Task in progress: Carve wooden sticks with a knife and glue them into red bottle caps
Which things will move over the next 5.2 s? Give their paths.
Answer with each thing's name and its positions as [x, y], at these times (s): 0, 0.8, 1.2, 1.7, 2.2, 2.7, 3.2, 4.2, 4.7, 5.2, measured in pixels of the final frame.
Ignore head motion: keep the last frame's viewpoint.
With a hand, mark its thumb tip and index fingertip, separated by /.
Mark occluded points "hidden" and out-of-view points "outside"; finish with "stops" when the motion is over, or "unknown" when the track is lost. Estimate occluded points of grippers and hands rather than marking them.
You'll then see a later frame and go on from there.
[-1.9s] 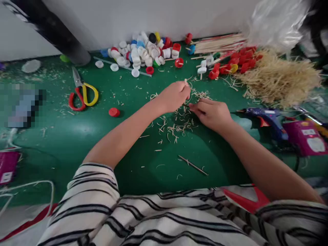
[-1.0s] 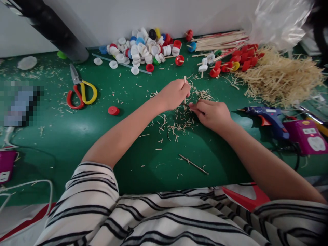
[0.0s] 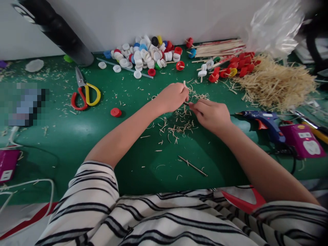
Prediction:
small black craft knife: [196, 107] [195, 115] [206, 115] [198, 109] [196, 113] [197, 109] [195, 115] [196, 109] [194, 113] [195, 115]
right hand: [191, 107]/[194, 113] [192, 114]/[194, 119] [201, 114]/[200, 117] [192, 107]/[190, 107] [191, 111]/[191, 114] [192, 106]/[194, 112] [191, 113]/[192, 114] [191, 106]/[195, 112] [191, 114]/[190, 115] [193, 115]/[191, 115]

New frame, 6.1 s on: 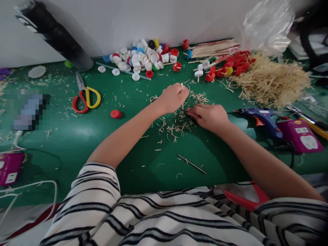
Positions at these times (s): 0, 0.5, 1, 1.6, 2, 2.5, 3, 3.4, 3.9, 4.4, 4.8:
small black craft knife: [194, 113] [195, 108] [195, 109] [194, 110] [193, 114] [194, 114] [199, 113] [202, 110] [195, 109] [193, 113] [196, 110]
right hand: [190, 111]/[190, 113] [189, 108]/[192, 111] [189, 108]/[192, 112] [190, 110]/[191, 113] [190, 113]/[189, 114] [190, 113]/[190, 114] [193, 112]/[192, 112] [196, 110]/[195, 108] [190, 108]/[188, 109] stops

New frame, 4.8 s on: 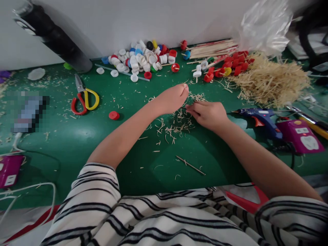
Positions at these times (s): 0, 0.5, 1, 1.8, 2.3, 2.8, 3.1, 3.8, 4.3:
right hand: [187, 110]/[188, 112] [187, 108]/[191, 112] [188, 108]/[190, 112] [189, 111]/[191, 114] [188, 106]/[192, 113] [191, 112]/[192, 115] [191, 112]/[193, 116] [190, 114]/[193, 118] [189, 108]/[191, 113]

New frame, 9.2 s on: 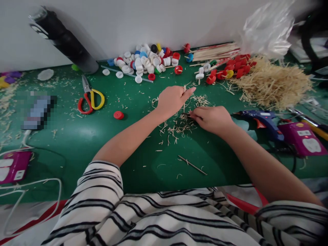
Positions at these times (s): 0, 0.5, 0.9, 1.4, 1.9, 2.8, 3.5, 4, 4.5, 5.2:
thin wooden stick: [184, 100] [184, 99] [188, 96] [214, 111] [209, 116] [123, 109] [122, 127] [123, 128] stops
small black craft knife: [196, 116] [206, 112] [204, 120] [194, 137] [195, 134] [196, 128] [193, 147] [211, 138] [203, 131] [249, 153]
thin metal rod: [193, 165] [193, 165] [193, 165] [193, 165] [193, 165] [193, 165] [186, 149] [190, 134] [187, 132] [229, 146]
left hand: [199, 84]/[179, 99] [198, 86]/[179, 100] [198, 78]/[183, 99] [197, 80]/[205, 109] [208, 82]/[206, 117] [100, 84]/[119, 110] [106, 110]/[119, 129] [113, 115]/[122, 130] [111, 114]/[122, 129] [114, 116]/[123, 129]
right hand: [195, 115]/[193, 118] [201, 113]/[200, 111] [198, 121]/[203, 114] [185, 152]/[192, 143] unknown

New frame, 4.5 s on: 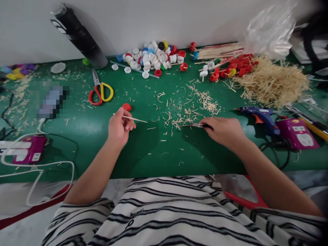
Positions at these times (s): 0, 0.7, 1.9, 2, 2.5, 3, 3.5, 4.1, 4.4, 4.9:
thin wooden stick: [131, 118] [133, 118] [132, 118] [132, 119] [132, 119] [130, 118] [120, 114] [113, 113] stops
small black craft knife: [204, 126] [247, 147] [195, 119] [193, 118] [177, 169] [185, 115] [142, 165] [178, 111] [172, 110] [160, 102]
thin metal rod: [190, 126] [228, 140] hidden hidden [235, 136] stops
loose wood shavings: [189, 113] [189, 113] [187, 113] [186, 112] [189, 110] [184, 107] [190, 109] [201, 102] [202, 101] [199, 103]
left hand: [121, 105]/[130, 119] [124, 107]/[131, 119] [123, 107]/[131, 119] [123, 107]/[131, 119] [123, 109]/[131, 119] [121, 106]/[127, 119] [110, 106]/[118, 116] [107, 108]/[110, 116] stops
right hand: [207, 125]/[201, 124] [242, 147]/[243, 148] [194, 121]/[193, 123] [193, 118]/[193, 120] [178, 169]/[177, 170] [184, 116]/[183, 118] [147, 168]/[147, 168] [179, 111]/[179, 114] [171, 111]/[171, 113] [159, 99]/[157, 98]

